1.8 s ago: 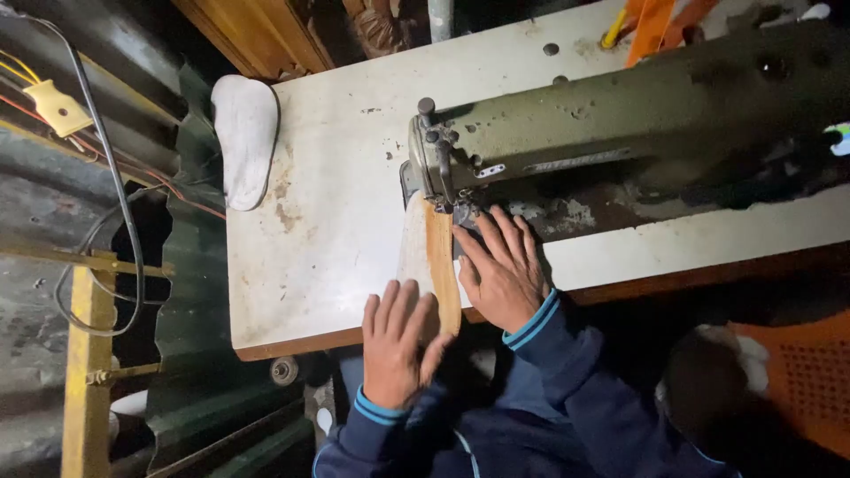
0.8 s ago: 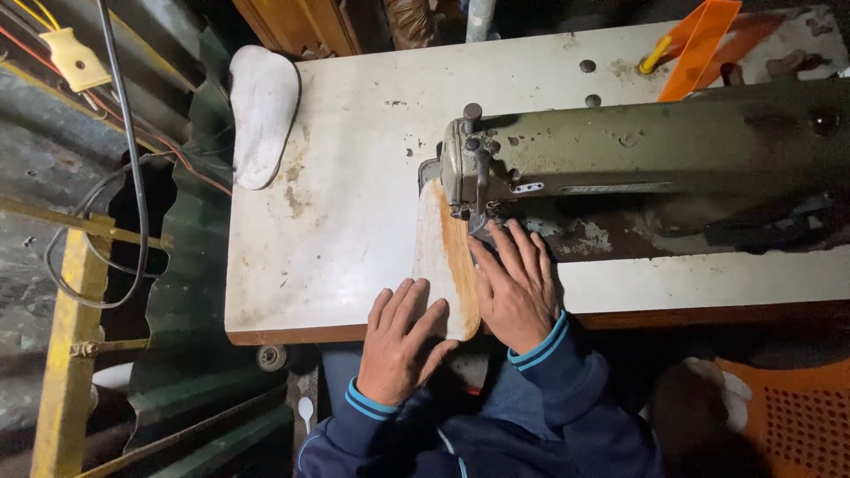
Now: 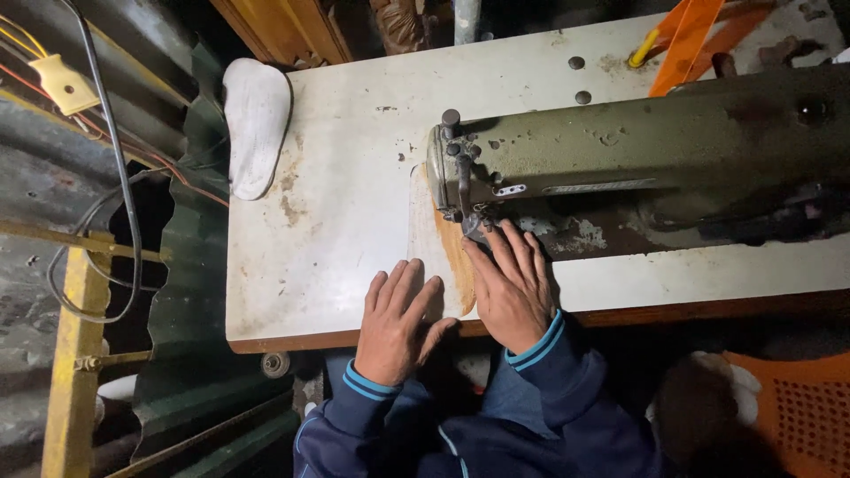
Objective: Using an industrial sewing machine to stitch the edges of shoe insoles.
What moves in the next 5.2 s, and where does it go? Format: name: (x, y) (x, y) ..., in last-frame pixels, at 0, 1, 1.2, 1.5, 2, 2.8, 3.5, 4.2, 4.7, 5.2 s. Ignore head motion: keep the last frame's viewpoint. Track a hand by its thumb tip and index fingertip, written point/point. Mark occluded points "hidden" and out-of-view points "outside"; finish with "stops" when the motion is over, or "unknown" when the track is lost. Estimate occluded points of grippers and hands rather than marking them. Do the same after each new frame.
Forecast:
white insole with tan stripe: (441, 239) (437, 214) (434, 209) (437, 202) (428, 195) (424, 182) (394, 200) (390, 255) (427, 266) (439, 263)
left hand: (456, 321)/(439, 279) (438, 285)/(426, 249) (434, 277)/(425, 238) (435, 275)/(428, 228) (428, 260)/(421, 212) (426, 245)/(418, 210) (417, 261)/(412, 232) (446, 287)/(434, 259) (431, 336)/(408, 309) (448, 349)/(429, 319)
right hand: (479, 267)/(466, 244) (490, 268)/(470, 246) (520, 394)/(497, 370) unknown

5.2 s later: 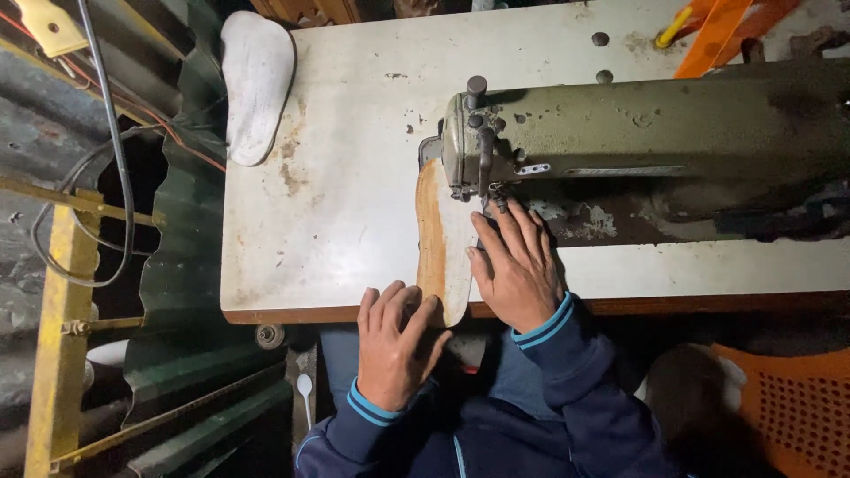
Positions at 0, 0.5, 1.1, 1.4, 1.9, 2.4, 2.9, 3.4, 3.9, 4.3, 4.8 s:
white insole with tan stripe: (445, 242) (446, 226) (448, 213) (446, 203) (444, 193) (442, 181) (441, 171) (440, 160) (434, 151) (417, 164) (413, 220)
left hand: (449, 330)/(432, 299) (443, 313)/(436, 296) (446, 302)/(438, 275) (425, 274)/(422, 249) (427, 216)/(432, 184) (432, 208)/(432, 174) (441, 200)/(432, 161) (441, 190)/(444, 154) (439, 183)/(438, 150) (421, 197)/(414, 166) (423, 261)/(410, 228)

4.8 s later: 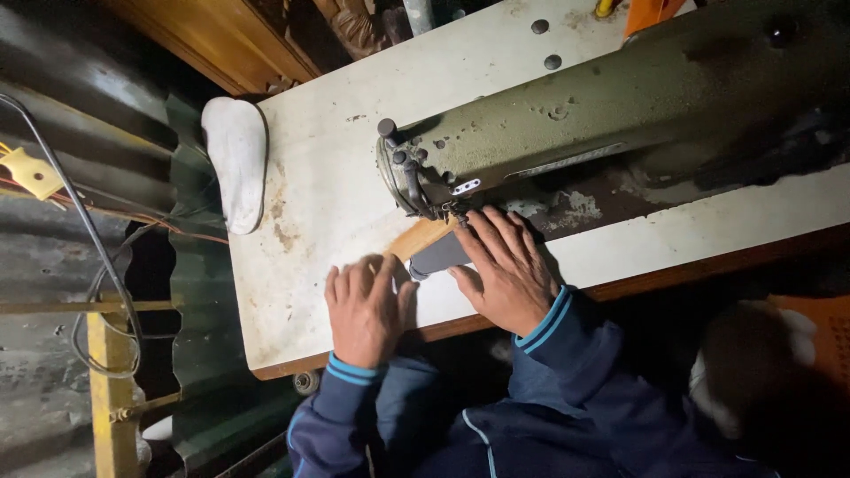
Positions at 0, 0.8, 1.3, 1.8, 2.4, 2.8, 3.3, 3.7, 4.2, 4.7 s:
white insole with tan stripe: (392, 248) (452, 278) (449, 268) (444, 258) (442, 245) (441, 245) (440, 240) (439, 236) (435, 232) (434, 214)
left hand: (414, 284)/(394, 256) (498, 342)/(469, 304) (486, 338)/(466, 295) (486, 326)/(467, 284) (485, 311)/(468, 268) (480, 305)/(469, 271) (463, 295)/(455, 268) (451, 289)/(443, 262) (446, 280)/(429, 247) (439, 269)/(417, 232)
right hand: (452, 267)/(456, 228) (463, 255)/(458, 226) (464, 255)/(458, 227) (465, 256)/(460, 228) (461, 256)/(461, 229) (461, 255)/(460, 231) (463, 255)/(459, 231) (461, 256)/(457, 232) stops

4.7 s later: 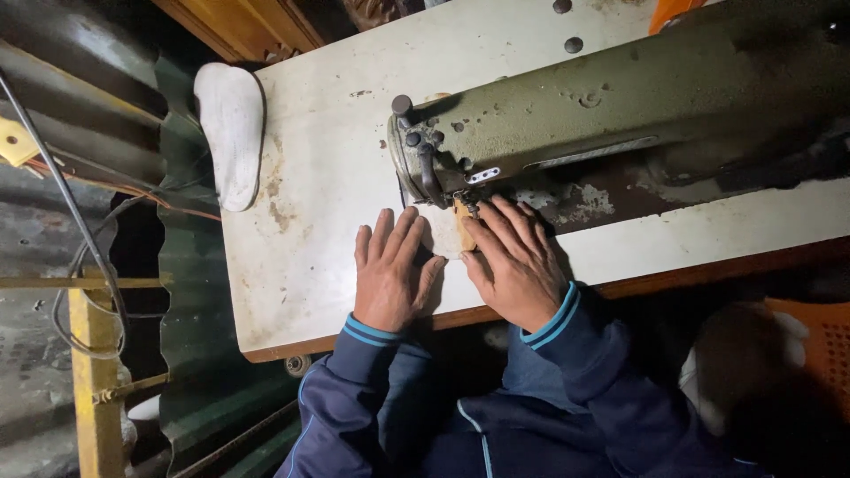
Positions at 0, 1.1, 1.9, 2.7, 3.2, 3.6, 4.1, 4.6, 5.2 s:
white insole with tan stripe: (441, 204) (434, 154) (392, 178) (439, 260) (448, 265) (447, 257) (446, 245) (441, 235) (439, 226)
left hand: (443, 261)/(422, 221) (416, 172)/(418, 144) (403, 200)/(382, 180) (461, 320)/(437, 289) (485, 341)/(468, 302) (481, 333)/(468, 300) (474, 326)/(462, 294) (466, 317)/(451, 285) (467, 301)/(447, 276)

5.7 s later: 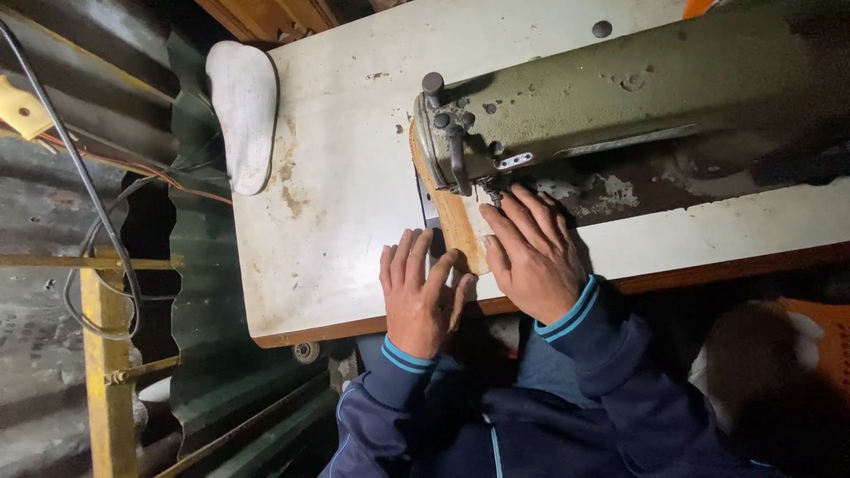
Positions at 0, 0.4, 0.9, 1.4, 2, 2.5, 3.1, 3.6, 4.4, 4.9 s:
white insole with tan stripe: (453, 200) (451, 192) (454, 175) (449, 160) (448, 141) (441, 135) (432, 129) (423, 125) (407, 124) (385, 123)
left hand: (470, 275)/(454, 251) (477, 266)/(455, 242) (471, 248)/(444, 226) (464, 241)/(438, 204) (462, 230)/(444, 179) (465, 234)/(441, 165) (436, 196)/(435, 164) (427, 186)/(427, 159) (434, 181)/(425, 172) (423, 190)/(410, 163)

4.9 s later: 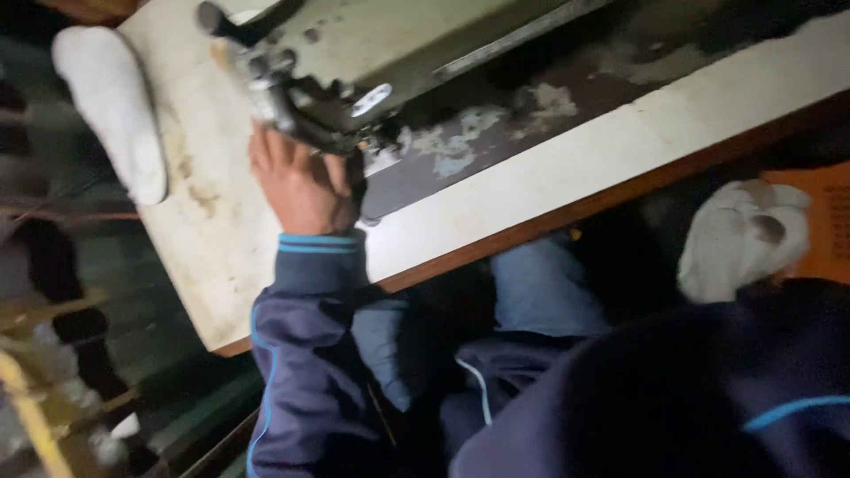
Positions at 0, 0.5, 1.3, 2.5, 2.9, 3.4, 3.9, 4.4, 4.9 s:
white insole with tan stripe: (272, 82) (237, 104) (238, 146) (103, 111) hidden hidden hidden (90, 128) (90, 128)
plain white insole: hidden hidden hidden (739, 274) (733, 248) (727, 252) (737, 253) (756, 283) (390, 305)
left hand: (344, 152)/(319, 125) (329, 137)/(278, 113) (293, 202)/(262, 170) (175, 144)/(160, 143) unknown

